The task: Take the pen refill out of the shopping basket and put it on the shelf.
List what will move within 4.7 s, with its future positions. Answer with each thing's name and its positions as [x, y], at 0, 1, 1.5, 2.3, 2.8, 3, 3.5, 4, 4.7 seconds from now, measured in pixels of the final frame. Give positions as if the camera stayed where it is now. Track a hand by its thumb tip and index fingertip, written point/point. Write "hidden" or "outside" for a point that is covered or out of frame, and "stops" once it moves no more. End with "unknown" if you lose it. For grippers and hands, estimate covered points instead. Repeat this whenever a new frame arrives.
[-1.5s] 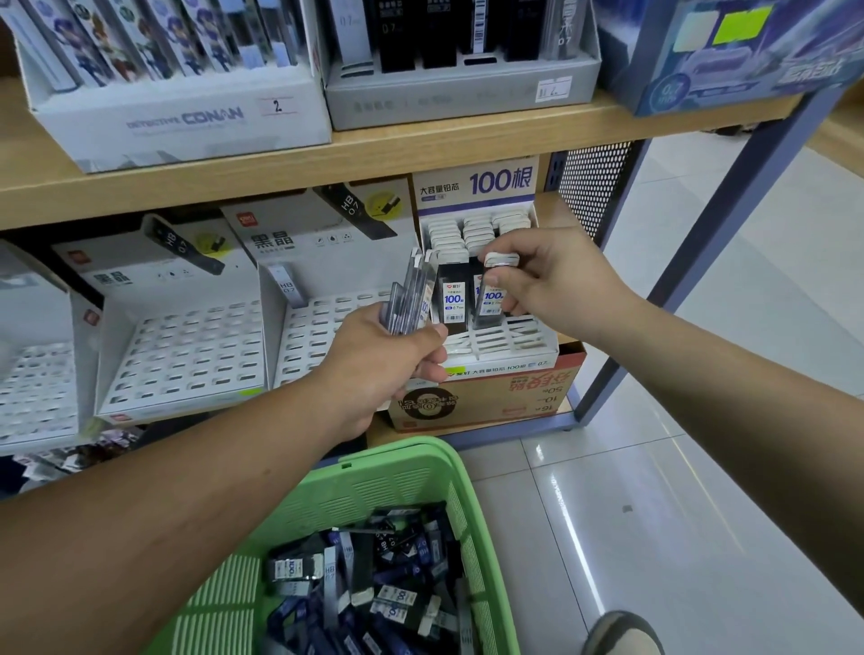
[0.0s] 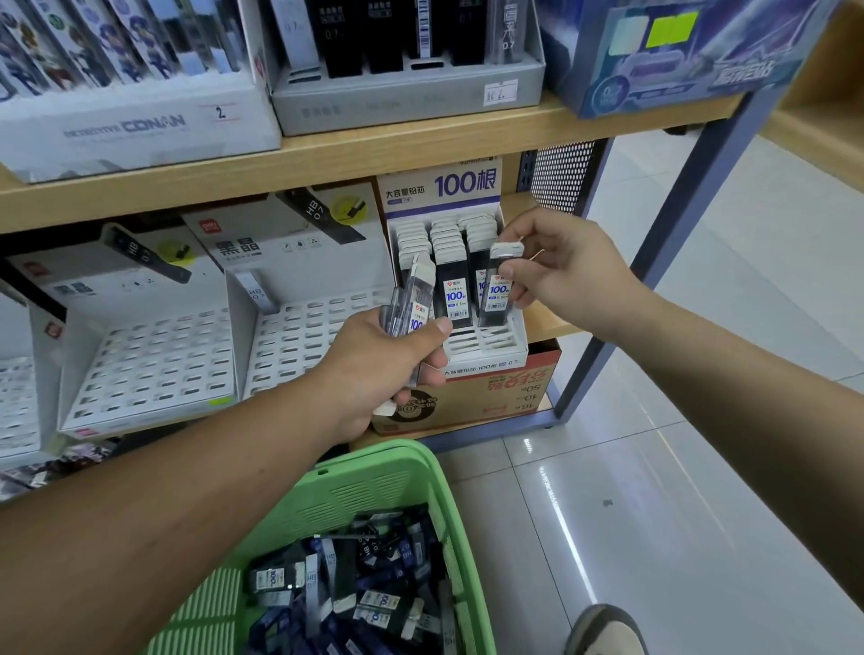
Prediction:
white-capped 100 lead refill case: [419, 303] [412, 307] [410, 317] [401, 299] [387, 319] [394, 309] [398, 304] [405, 291] [400, 313]
slim clear HB lead tube: [394, 311] [390, 314] [389, 310] [350, 322] [346, 321] [352, 323] [345, 330] [365, 322] [357, 323]
left hand: [446, 322]/[432, 332] [446, 331]/[428, 335] [415, 338]/[427, 340] [394, 323]/[380, 341] [387, 331]/[376, 343] [395, 339]/[381, 347] [384, 356]/[378, 352] [403, 349]/[396, 346] [394, 350]/[390, 345]
right hand: [505, 269]/[502, 251] [497, 271]/[494, 243] [494, 278]/[501, 230] [442, 281]/[436, 261] [423, 307]/[417, 289] [427, 295]/[426, 267] [428, 321]/[416, 254] [439, 276]/[433, 240] [432, 297]/[417, 275]

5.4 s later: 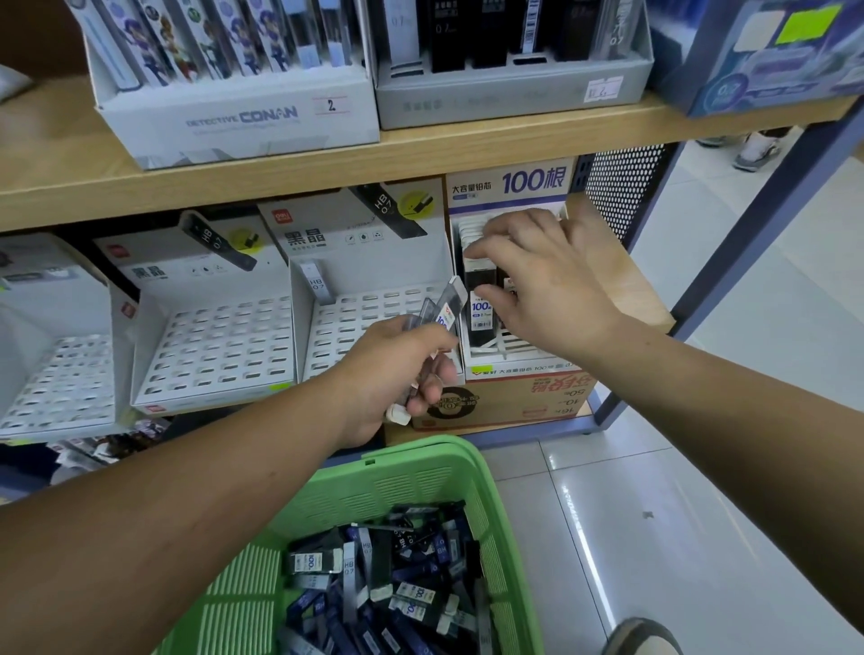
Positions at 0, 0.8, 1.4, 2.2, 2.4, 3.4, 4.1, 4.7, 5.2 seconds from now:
white-capped 100 lead refill case: [447, 311] [532, 286] [511, 300] hidden hidden [515, 294] stops
white-capped 100 lead refill case: hidden [453, 310] [457, 341] [508, 284] [538, 326] [551, 304] [558, 293] stops
slim clear HB lead tube: [423, 317] [434, 316] [433, 324] [452, 302] [486, 311] [474, 351] [470, 344] [469, 329] [353, 331]
left hand: [452, 340]/[447, 346] [468, 319]/[468, 327] [477, 307]/[476, 320] [506, 299]/[495, 302] [533, 319]/[526, 327] [502, 308]/[514, 328] [488, 369]/[495, 347] [486, 364]/[486, 354] [342, 325]/[329, 321]
right hand: [484, 292]/[477, 253] [554, 271]/[561, 246] [524, 291]/[515, 262] [548, 325]/[558, 315] [544, 301]/[539, 281] [556, 297]/[559, 287] [562, 284]/[569, 263] [552, 298]/[567, 236] [372, 351]/[363, 321]

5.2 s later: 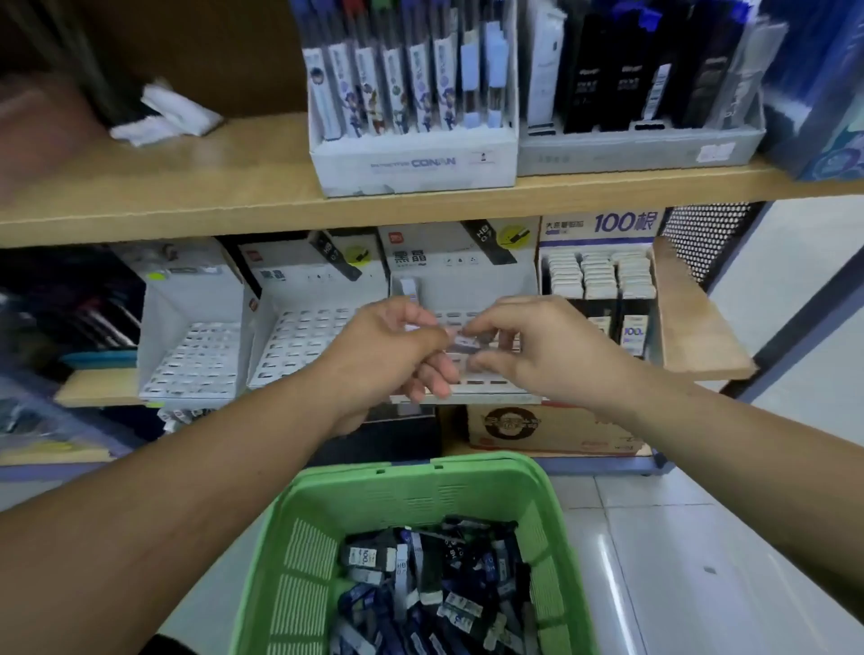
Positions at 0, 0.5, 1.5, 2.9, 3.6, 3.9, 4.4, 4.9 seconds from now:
slim clear HB lead tube: [456, 342] [417, 298] stops
white-capped 100 lead refill case: hidden hidden hidden hidden [447, 596] [450, 594] [465, 550] [471, 549]
left hand: [451, 335]/[436, 331] [391, 361]/[378, 341] [336, 459]/[338, 444] [366, 595]/[371, 542] [402, 558]/[393, 558] [427, 580]/[400, 560] [414, 583]/[387, 571] [418, 596]/[404, 591]
right hand: [470, 361]/[463, 334] [420, 317]/[427, 306] [395, 361]/[416, 375] [438, 584]/[449, 549] [432, 636]/[444, 562] [441, 614]/[447, 567] [452, 578]/[458, 551] [448, 550]/[452, 553]

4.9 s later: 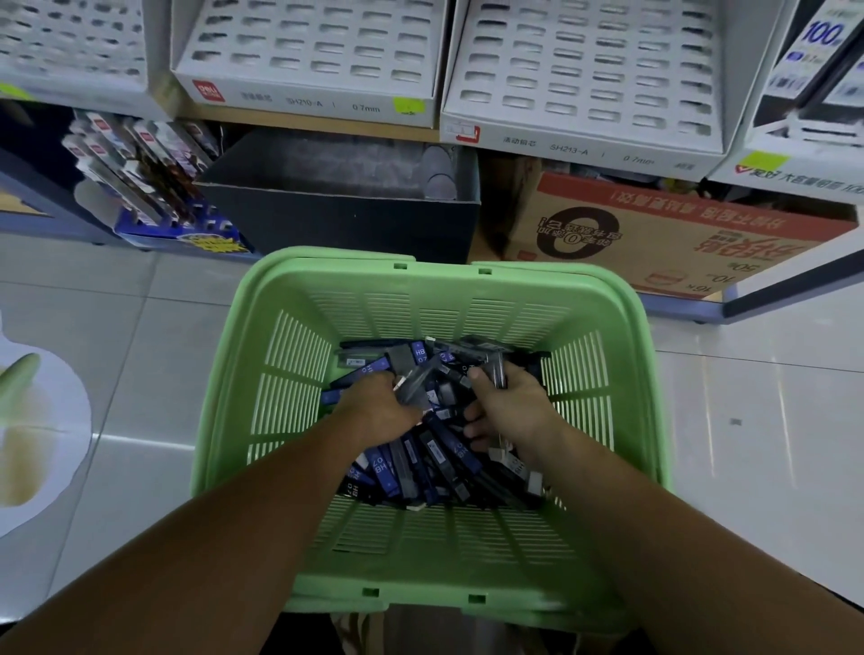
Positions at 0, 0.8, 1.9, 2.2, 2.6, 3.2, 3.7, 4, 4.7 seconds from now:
white-capped 100 lead refill case: [497, 374] [679, 563] hidden hidden hidden outside outside outside hidden
white-capped 100 lead refill case: hidden [648, 501] outside outside outside [846, 19] outside outside outside
slim clear HB lead tube: [417, 381] [383, 294] outside outside outside outside outside outside [817, 0]
left hand: [425, 410]/[409, 403] [416, 387]/[377, 372] [824, 45]/[713, 96] [853, 30]/[755, 94] outside/[698, 12] [747, 32]/[686, 61] [756, 14]/[714, 38] [782, 8]/[765, 35] [860, 57]/[814, 81]
right hand: [470, 371]/[471, 375] [516, 406]/[510, 397] outside outside outside outside outside outside outside

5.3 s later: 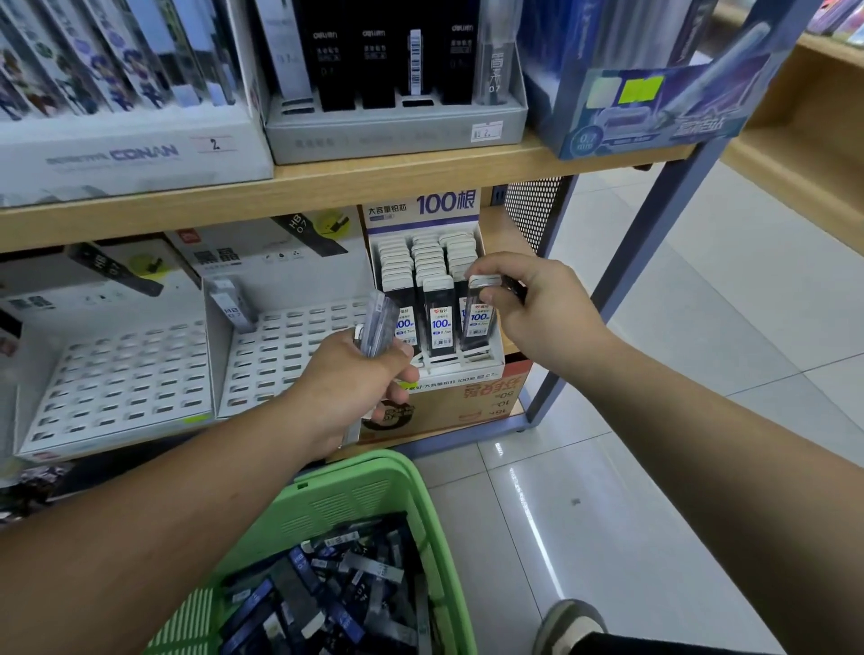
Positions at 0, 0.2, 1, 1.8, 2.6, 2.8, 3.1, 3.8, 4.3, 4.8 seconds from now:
white-capped 100 lead refill case: hidden hidden [384, 366] [407, 393] [416, 327] [408, 326] [404, 332] [397, 336] [393, 326] [389, 316]
slim clear HB lead tube: [379, 325] [378, 324] [379, 325] [349, 319] [361, 339] [361, 341] [355, 340] [361, 336] [271, 363] [216, 317]
slim clear HB lead tube: hidden hidden [358, 333] [321, 327] [335, 343] [333, 343] [327, 344] [330, 343] [190, 352] [150, 354]
white-capped 100 lead refill case: hidden hidden [341, 337] [307, 325] [319, 337] [317, 339] [311, 339] [310, 340] [162, 367] [134, 367]
slim black lead tube: [514, 286] [492, 296] [449, 322] [438, 364] [452, 320] [445, 319] [439, 324] [419, 316] [345, 305] [260, 292]
left hand: [405, 346]/[403, 353] [405, 348]/[400, 352] [394, 336]/[407, 353] [382, 361]/[366, 352] [366, 353]/[356, 352] [366, 353]/[356, 350] [359, 352]/[348, 350] [354, 348]/[347, 351] [234, 361]/[236, 368] [172, 345]/[179, 383]
right hand: [495, 290]/[467, 274] [473, 298]/[449, 279] [405, 330]/[401, 299] [399, 392]/[393, 376] [417, 336]/[433, 334] [411, 335]/[427, 335] [408, 341]/[421, 333] [397, 320]/[408, 301] [295, 350]/[303, 349] [217, 299]/[224, 294]

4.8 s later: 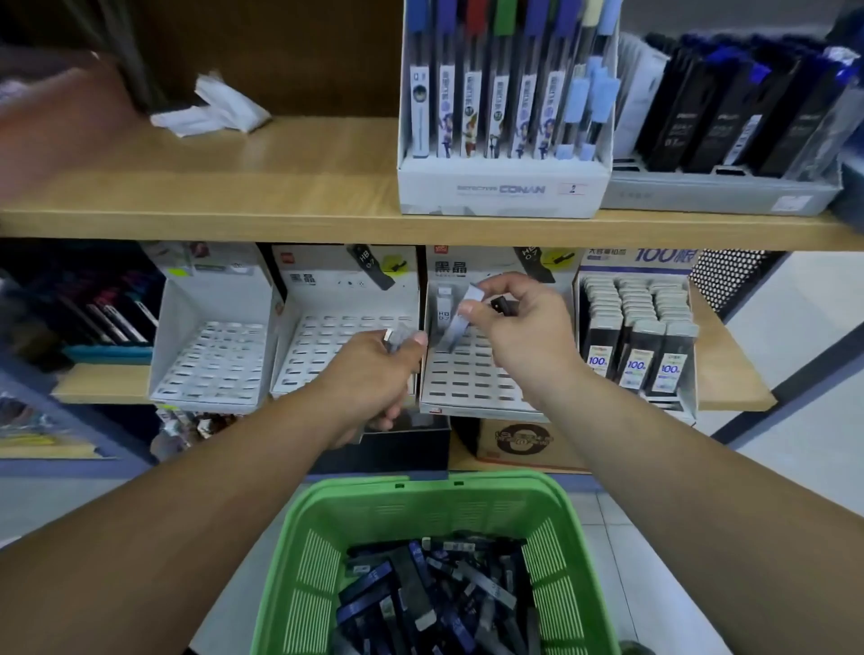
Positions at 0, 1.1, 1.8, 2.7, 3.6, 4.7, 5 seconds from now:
slim clear HB lead tube: [459, 319] hidden [437, 315] [437, 315] [437, 315] hidden hidden
slim clear HB lead tube: [404, 338] [414, 341] [440, 339] [430, 322] [447, 331] [442, 311] [442, 311]
white-capped 100 lead refill case: [390, 346] [370, 373] [385, 357] [371, 351] [370, 397] [447, 371] [571, 352]
slim black lead tube: [504, 305] hidden [482, 342] [471, 330] [492, 312] [487, 347] [624, 359]
left hand: [426, 334]/[414, 366] [416, 341]/[410, 351] [423, 321]/[424, 341] [402, 320]/[404, 336] [389, 343]/[397, 362] [428, 327]/[419, 331] [532, 324]/[531, 348]
right hand: [466, 304]/[475, 301] [437, 304]/[440, 306] [458, 345]/[455, 336] [454, 335]/[435, 323] [454, 314]/[457, 311] [436, 386]/[444, 363] [583, 359]/[582, 364]

